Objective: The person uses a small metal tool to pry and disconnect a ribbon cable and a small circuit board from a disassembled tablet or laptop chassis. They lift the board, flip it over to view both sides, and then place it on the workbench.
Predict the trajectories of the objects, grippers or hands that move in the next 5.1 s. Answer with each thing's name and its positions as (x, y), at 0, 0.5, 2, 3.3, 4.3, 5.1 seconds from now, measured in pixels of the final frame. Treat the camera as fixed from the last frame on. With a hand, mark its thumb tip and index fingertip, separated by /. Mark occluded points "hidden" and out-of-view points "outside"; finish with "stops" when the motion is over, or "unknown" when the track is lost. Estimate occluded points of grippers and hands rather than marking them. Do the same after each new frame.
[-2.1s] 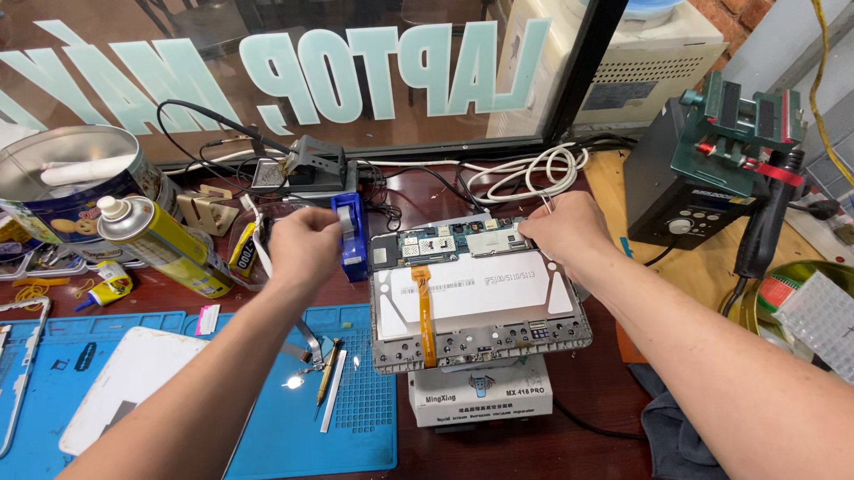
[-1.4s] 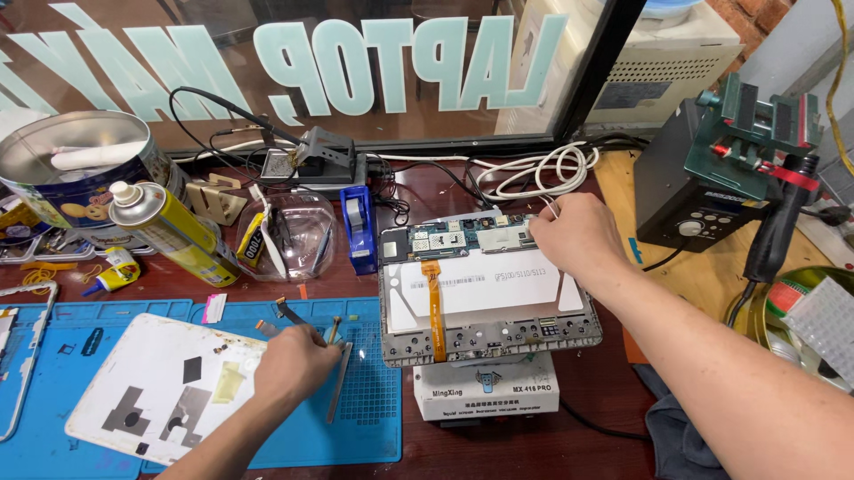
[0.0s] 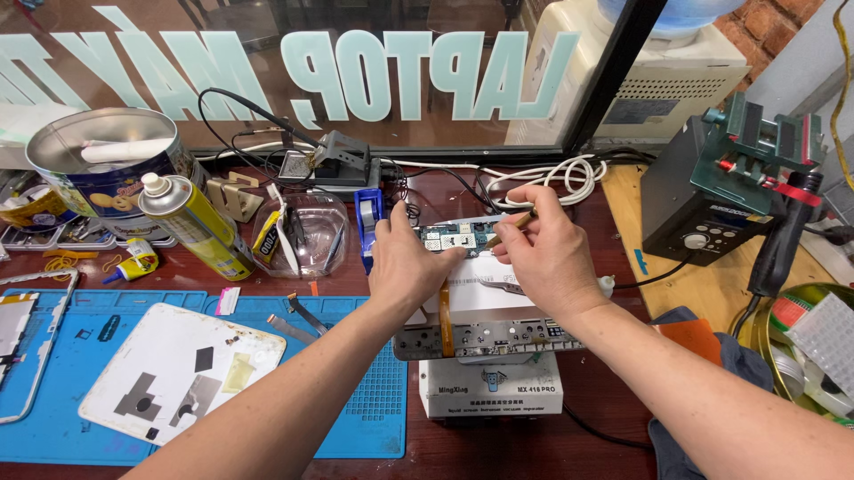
brass precision screwdriver: (508, 232) (508, 232) (507, 231) hidden hidden (492, 222)
left hand: (463, 258)/(398, 202) (463, 258)/(402, 204) (340, 259)/(337, 256) (352, 254)/(358, 249) (448, 253)/(454, 239) (471, 264)/(471, 253)
right hand: (502, 225)/(511, 200) (499, 225)/(508, 200) (504, 222)/(513, 197) (468, 224)/(482, 213) (482, 224)/(472, 211) (491, 224)/(478, 213)

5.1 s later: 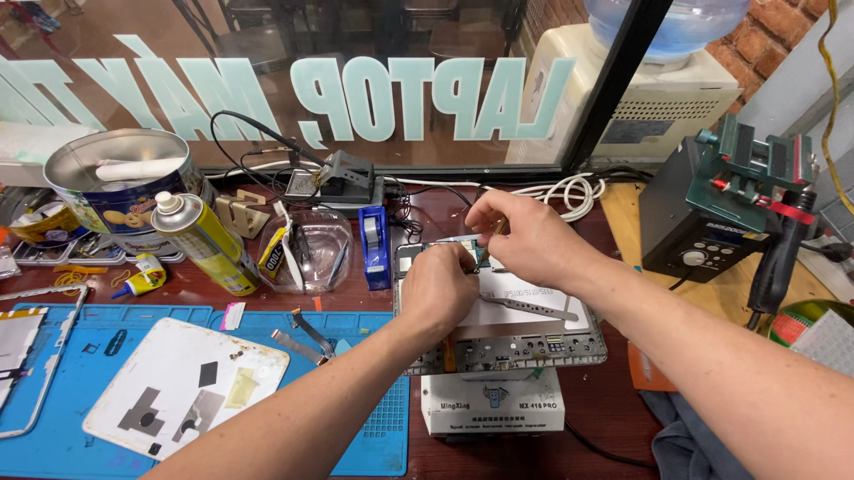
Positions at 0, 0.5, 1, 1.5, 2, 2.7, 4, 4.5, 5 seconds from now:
brass precision screwdriver: (491, 239) (504, 241) (536, 241) (518, 252) (520, 264) (501, 271) (363, 263) (375, 265) (375, 263)
metal tweezers: (530, 308) (530, 308) (530, 308) (530, 308) (530, 308) (530, 308) (500, 302) (429, 278) (423, 277)
grey ribbon cable: (296, 345) (296, 345) (301, 350) (305, 354) (305, 352) (302, 347) (279, 341) stops
left hand: (471, 279)/(472, 268) (470, 270)/(466, 273) (345, 285)/(344, 289) (277, 332)/(277, 330) (289, 334)/(283, 329) (292, 297)/(286, 307) (396, 280)/(393, 277) (409, 279)/(401, 275) (407, 279)/(402, 274)
right hand: (490, 240)/(478, 229) (499, 228)/(490, 219) (540, 224)/(540, 206) (528, 215)/(522, 215) (530, 228)/(523, 234) (510, 233)/(504, 228) (510, 308)/(510, 300) (443, 280)/(444, 279) (434, 283)/(434, 282)

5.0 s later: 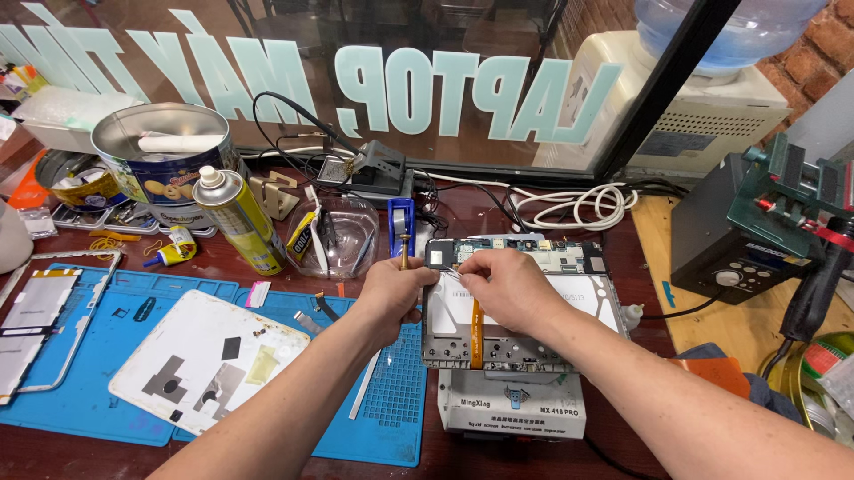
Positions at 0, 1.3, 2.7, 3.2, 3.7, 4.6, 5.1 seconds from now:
brass precision screwdriver: (404, 256) (404, 258) (405, 258) (405, 259) (404, 259) (393, 250) (494, 234)
metal tweezers: (452, 273) (445, 271) (435, 270) (434, 271) hidden hidden (510, 273)
left hand: (435, 275)/(430, 270) (428, 275)/(429, 265) (430, 274)/(430, 267) (430, 276)/(432, 267) (430, 275)/(432, 270) (425, 259)/(416, 258) (486, 258)/(495, 243)
right hand: (464, 280)/(462, 279) (456, 273)/(456, 280) (443, 274)/(449, 279) (442, 272)/(450, 279) (436, 279)/(448, 277) (529, 273)/(531, 275) (530, 276)/(531, 279)

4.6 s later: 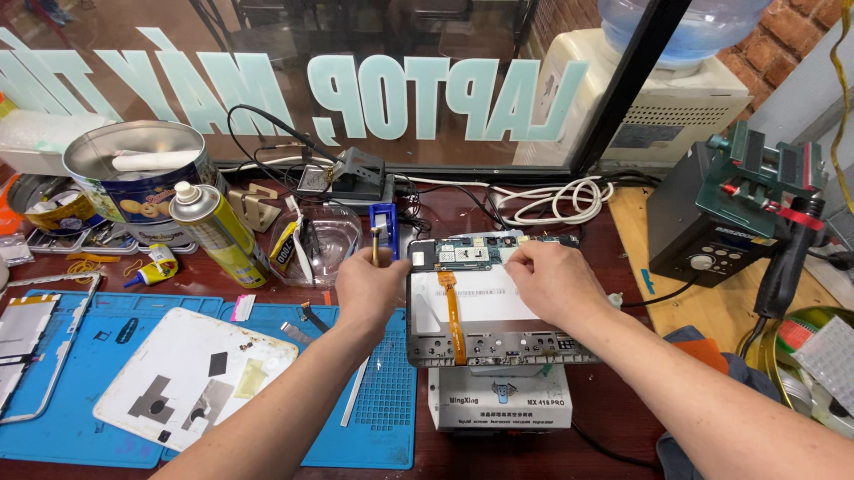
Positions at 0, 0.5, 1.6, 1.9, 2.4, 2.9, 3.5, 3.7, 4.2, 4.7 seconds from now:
brass precision screwdriver: (375, 252) (479, 230) (480, 248) (482, 257) (487, 258) (484, 257) (462, 246) (450, 242) stops
metal tweezers: hidden (497, 268) (495, 267) (513, 264) (523, 266) (519, 260) (524, 263) (525, 262) (537, 258) (556, 271)
left hand: (407, 259)/(399, 259) (467, 255)/(475, 240) (485, 266)/(481, 236) (483, 269)/(478, 240) (483, 270)/(474, 243) (476, 265)/(472, 245) (479, 271)/(440, 256) (470, 270)/(439, 249) (469, 277)/(437, 248) (467, 284)/(439, 245)
right hand: (510, 268)/(512, 269) (510, 270)/(512, 273) (505, 275)/(514, 275) (523, 268)/(532, 268) (524, 274)/(531, 244) (525, 268)/(531, 252) (522, 268)/(531, 257) (522, 268)/(531, 256) (526, 263)/(534, 251) (538, 287)/(553, 260)

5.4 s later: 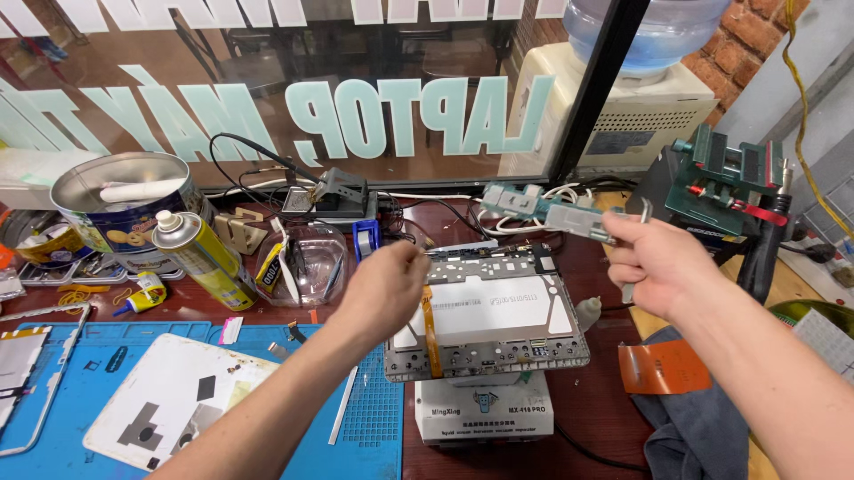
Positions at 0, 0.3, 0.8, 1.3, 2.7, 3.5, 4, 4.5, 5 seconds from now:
green circuit board with metal shields: (547, 212) (546, 231) (495, 255) (458, 239) (485, 202) (471, 231) (462, 237) (478, 256) (479, 261)
brass precision screwdriver: (457, 296) (477, 316) (455, 349) stops
metal tweezers: (640, 227) (638, 273) (631, 262) (624, 251) (594, 227) (590, 243) (574, 247) (571, 262) (586, 260)
left hand: (429, 264)/(417, 266) (481, 334)/(466, 322) (463, 206)/(487, 234) (436, 233)/(450, 237) (452, 237)/(450, 235) (443, 214)/(458, 220) (488, 247)/(485, 247) (451, 247)/(456, 250) (426, 225)/(448, 245)
right hand: (607, 216)/(617, 224) (614, 238)/(623, 250) (544, 298)/(541, 266) (588, 265)/(597, 246) (550, 234)/(545, 233) (550, 243)/(550, 243) (534, 253)/(536, 252) (539, 276)/(541, 273) (544, 285)/(536, 263)

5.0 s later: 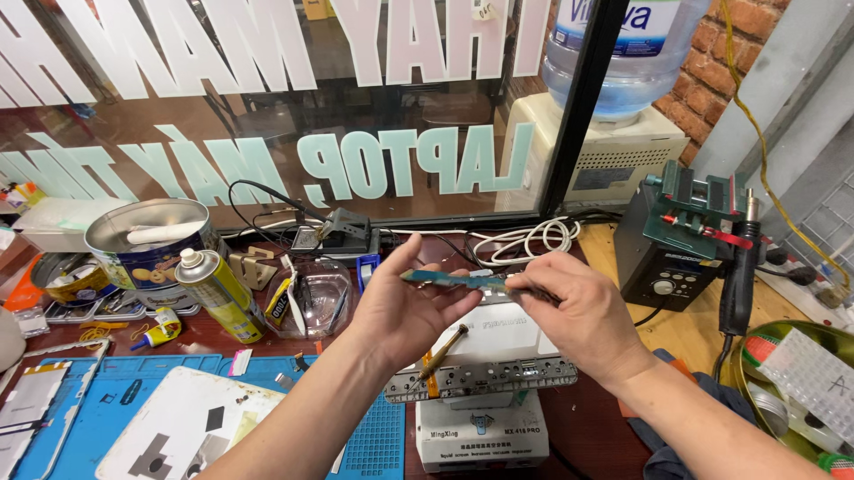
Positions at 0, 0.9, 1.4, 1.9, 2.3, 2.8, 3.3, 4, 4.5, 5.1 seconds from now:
green circuit board with metal shields: (467, 281) (482, 278) (486, 278) (484, 281) (487, 282) (493, 286) (493, 275) (484, 275) (475, 285) (477, 278)
metal tweezers: (560, 280) (582, 278) (590, 279) (584, 282) (577, 278) (566, 281) (568, 281) (573, 273) (571, 284) (567, 283)
left hand: (421, 252)/(442, 270) (441, 266)/(450, 270) (417, 269)/(433, 271) (425, 280)/(435, 278) (429, 287)/(433, 285) (444, 296)/(445, 291) (450, 288)/(450, 289) (428, 266)/(435, 274) (443, 279)/(448, 281) (458, 279)/(464, 284)
right hand: (523, 301)/(515, 282) (548, 283)/(545, 284) (565, 264)/(568, 281) (545, 288)/(548, 285) (542, 288)/(540, 283) (529, 303)/(532, 288) (528, 295)/(533, 275) (554, 267)/(538, 278) (537, 296)/(525, 280) (537, 297)/(528, 288)

